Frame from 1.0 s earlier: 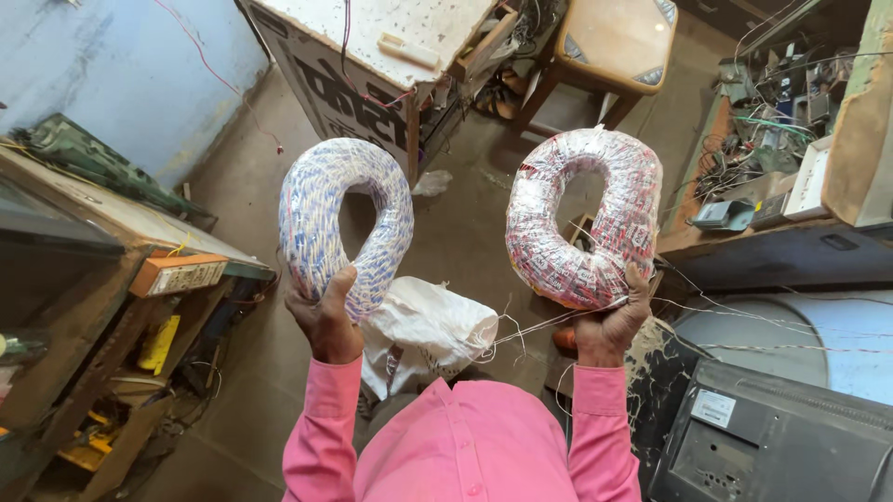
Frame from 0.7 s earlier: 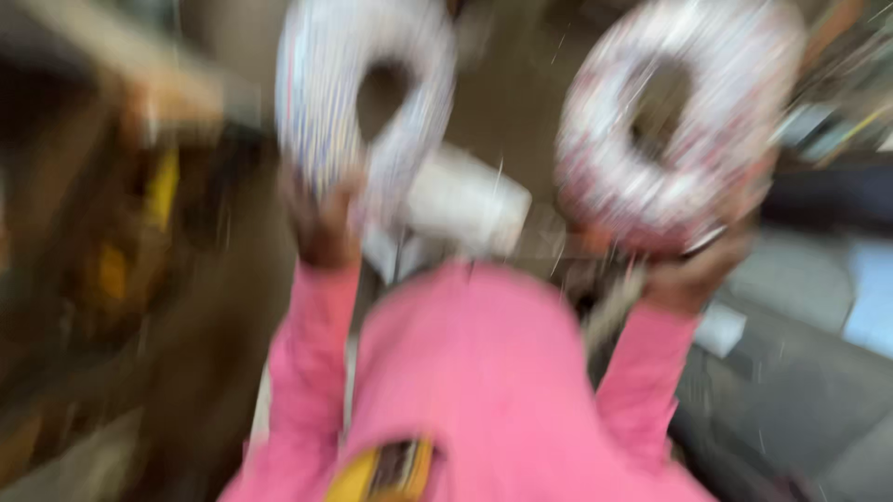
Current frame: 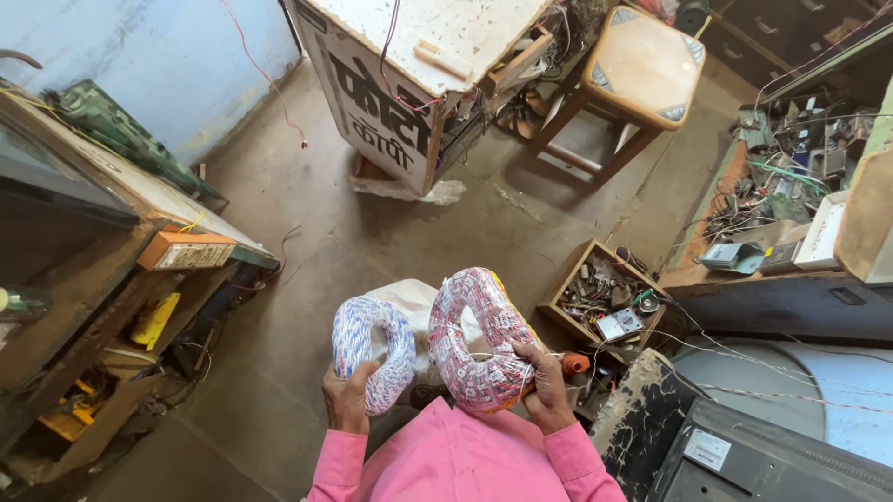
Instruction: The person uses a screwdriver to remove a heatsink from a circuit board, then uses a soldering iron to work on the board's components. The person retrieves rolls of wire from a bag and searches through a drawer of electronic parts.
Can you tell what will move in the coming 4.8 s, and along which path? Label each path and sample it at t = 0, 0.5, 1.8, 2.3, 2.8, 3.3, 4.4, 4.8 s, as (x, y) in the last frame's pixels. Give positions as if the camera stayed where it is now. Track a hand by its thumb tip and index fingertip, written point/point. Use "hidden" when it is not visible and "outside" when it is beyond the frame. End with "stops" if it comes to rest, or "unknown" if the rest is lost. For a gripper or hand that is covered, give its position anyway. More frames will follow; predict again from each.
blue and white wire coil: (374, 351) (381, 370) (384, 341) (379, 362) hidden hidden hidden hidden
red and white wrapped wire coil: (481, 339) (478, 354) (534, 316) (494, 329) (414, 335) (398, 332) stops
left hand: (376, 355)/(366, 339) (383, 364)/(366, 351) (411, 367)/(420, 349) outside outside (466, 379)/(447, 359) (789, 103)/(787, 114) (755, 34)/(735, 29)
right hand: (513, 338)/(507, 321) (503, 341)/(491, 327) (509, 357)/(521, 334) (480, 371)/(490, 346) (431, 481)/(404, 450) (488, 448)/(477, 415) (823, 119)/(815, 133) (755, 37)/(758, 32)

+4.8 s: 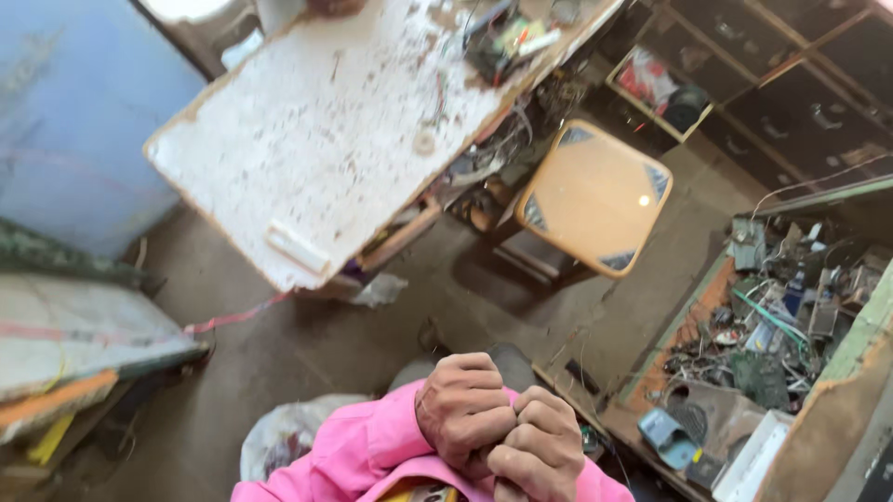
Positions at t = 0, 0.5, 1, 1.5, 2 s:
left hand: (508, 439)/(484, 427) (598, 255)/(584, 247) (422, 85)/(436, 69) (465, 65)/(476, 75) (478, 83)/(480, 102)
right hand: (489, 467)/(501, 452) (614, 243)/(610, 240) outside/(697, 16) (690, 18)/(685, 43) outside/(701, 20)

